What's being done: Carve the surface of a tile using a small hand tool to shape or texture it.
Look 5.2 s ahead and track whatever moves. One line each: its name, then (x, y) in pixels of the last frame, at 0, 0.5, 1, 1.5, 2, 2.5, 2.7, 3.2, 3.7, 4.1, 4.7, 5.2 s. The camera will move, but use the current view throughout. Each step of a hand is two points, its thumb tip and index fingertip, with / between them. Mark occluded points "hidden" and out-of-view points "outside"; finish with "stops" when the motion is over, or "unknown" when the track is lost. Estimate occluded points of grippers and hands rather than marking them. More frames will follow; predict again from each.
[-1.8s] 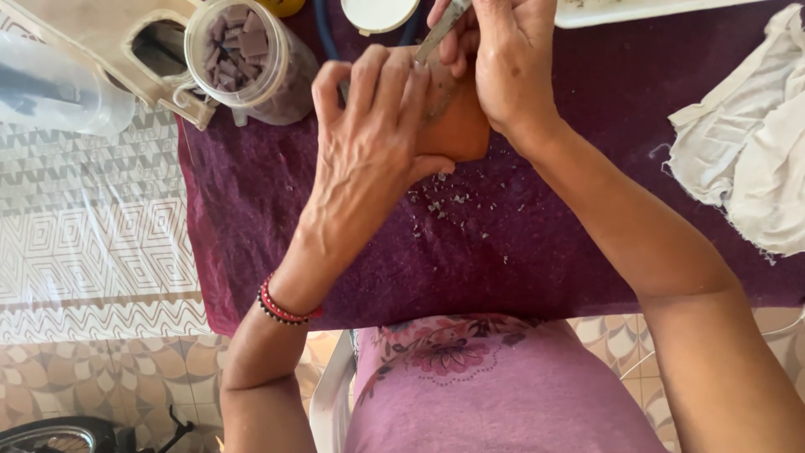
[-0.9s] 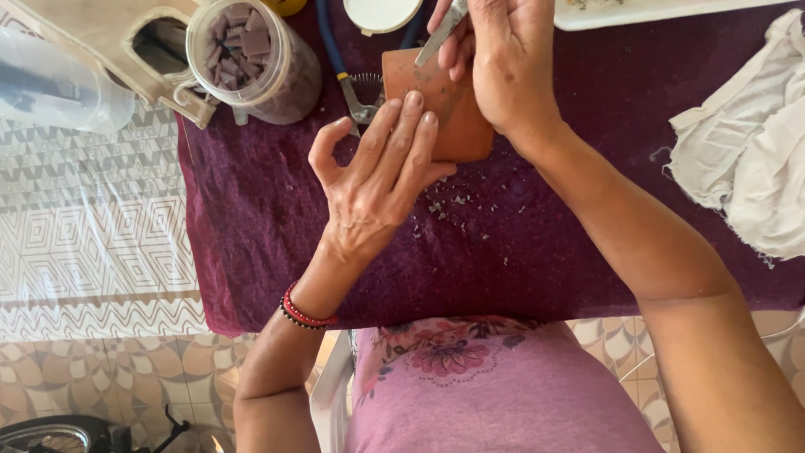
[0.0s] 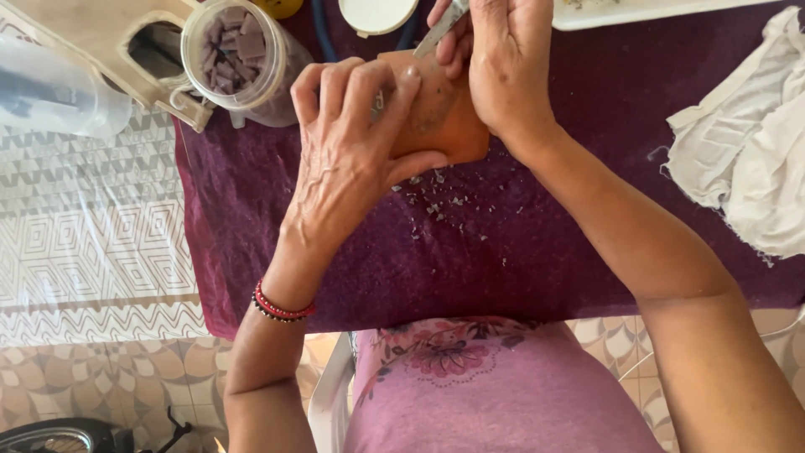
flat metal carving tool: (444, 23) (443, 23) (446, 23) (447, 21) (444, 24) (443, 34) (437, 35) (432, 46) (434, 42) (438, 39) (440, 39) (436, 50)
left hand: (456, 157)/(412, 73) (452, 152)/(430, 108) (452, 146)/(422, 116) (459, 175)/(433, 110) (475, 154)/(438, 131) (463, 172)/(379, 116) (433, 155)/(388, 120) (426, 155)/(412, 135) (426, 154)/(414, 143) stops
right hand: outside/(440, 15) outside/(441, 19) outside/(448, 10) outside/(448, 13) outside/(440, 23) outside/(439, 28) outside/(427, 42) outside/(431, 32) outside/(433, 20) outside/(434, 22) outside outside

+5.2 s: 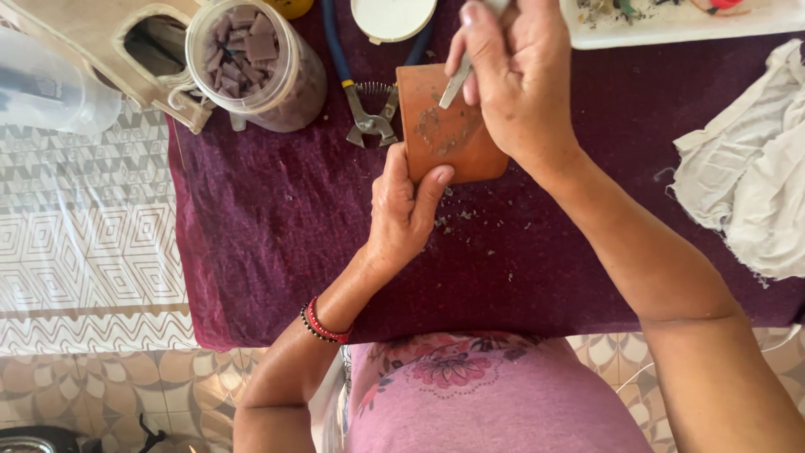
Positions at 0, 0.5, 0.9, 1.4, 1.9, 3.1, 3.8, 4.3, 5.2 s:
right hand: (475, 9)/(466, 9) outside outside/(493, 3) outside outside outside outside outside outside

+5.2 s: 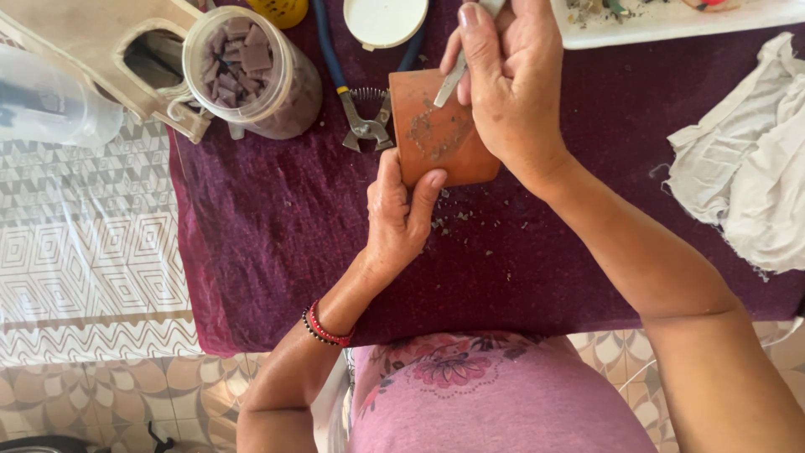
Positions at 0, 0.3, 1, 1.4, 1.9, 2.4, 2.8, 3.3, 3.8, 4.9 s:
flat metal carving tool: (459, 67) (455, 73) (468, 58) (466, 60) (451, 72) (447, 75) (445, 81) (440, 82) (437, 81) (445, 81)
right hand: (470, 2)/(462, 1) (459, 9)/(455, 8) outside (478, 9)/outside (458, 16)/(460, 17) (452, 19)/(459, 7) (444, 29)/(454, 17) (442, 29)/(451, 27) (440, 29)/(450, 29) (448, 27)/(455, 12)

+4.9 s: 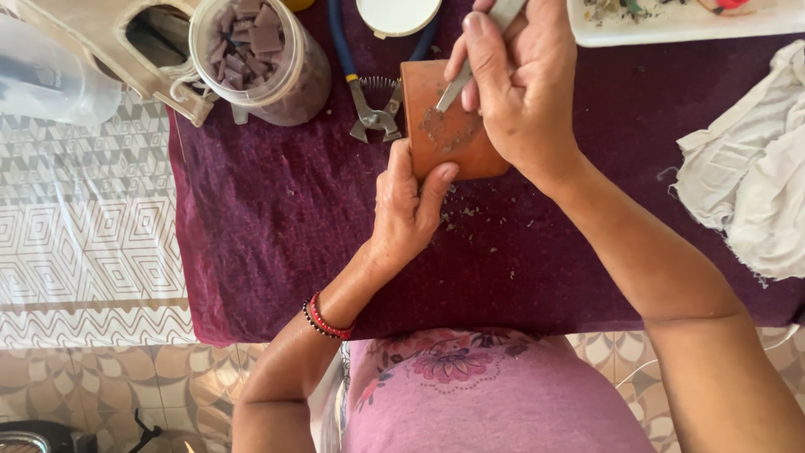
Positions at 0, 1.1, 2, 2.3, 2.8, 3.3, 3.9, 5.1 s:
right hand: (472, 14)/outside (473, 18)/(480, 19) (465, 25)/(471, 27) (462, 27)/(469, 29) (478, 15)/(486, 1) (466, 24)/(474, 24) (476, 17)/(476, 13) (464, 21)/(476, 21)

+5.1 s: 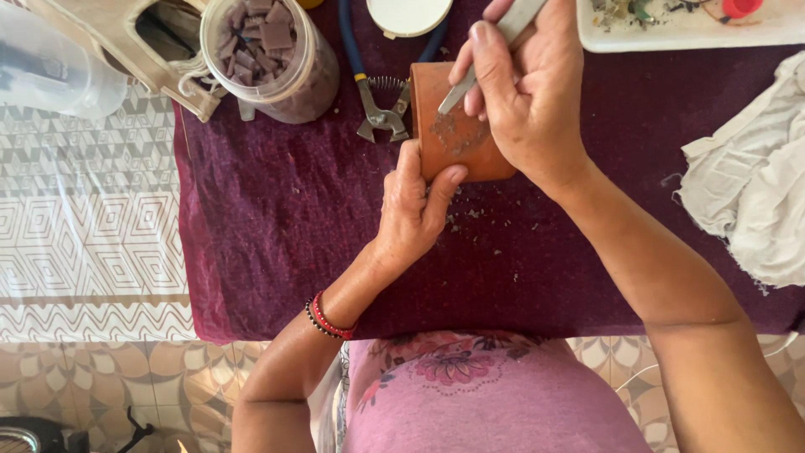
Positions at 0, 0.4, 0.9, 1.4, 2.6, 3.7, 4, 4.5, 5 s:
flat metal carving tool: (472, 74) (476, 73) (480, 71) (476, 74) (497, 68) (500, 68) (507, 56) stops
left hand: (457, 170)/(436, 165) (457, 170)/(435, 167) (458, 171)/(434, 166) (458, 171)/(433, 168) (459, 190)/(452, 93) (455, 223)/(466, 194) (503, 182)/(448, 97) (462, 164)/(491, 128) (460, 241)/(475, 200)
right hand: (481, 23)/(493, 23) (487, 19)/(500, 18) (492, 17)/(503, 12) (485, 20)/(498, 17) (520, 4)/outside outside/(503, 8) outside/(513, 19) outside/(511, 24) outside/(512, 15)

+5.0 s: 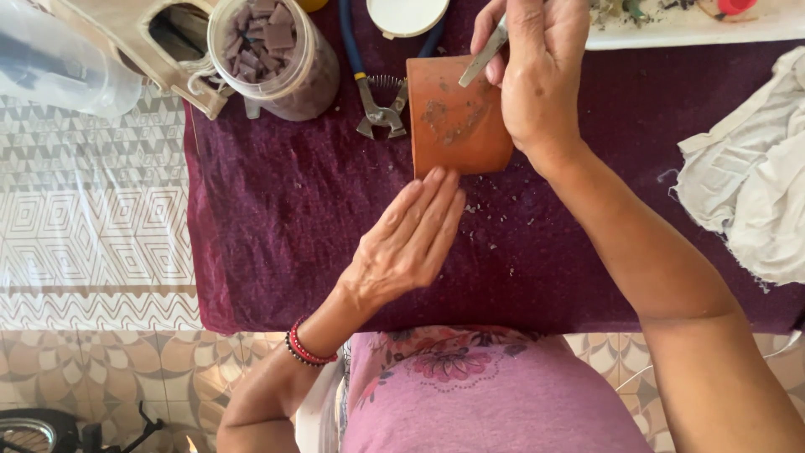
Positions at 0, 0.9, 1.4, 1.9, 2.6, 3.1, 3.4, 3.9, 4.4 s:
flat metal carving tool: (489, 48) (482, 56) (478, 59) (484, 64) (459, 52) (443, 48) (440, 47) (437, 56) (442, 45)
left hand: (447, 231)/(463, 192) (435, 173)/(467, 134) (464, 210)/(458, 168) (476, 184)/(463, 120) (452, 131)/(440, 112) (456, 135)/(454, 104) (454, 138)/(453, 117) stops
right hand: outside/(493, 12) outside outside outside outside outside/(427, 2) outside outside/(432, 11) outside/(437, 40)

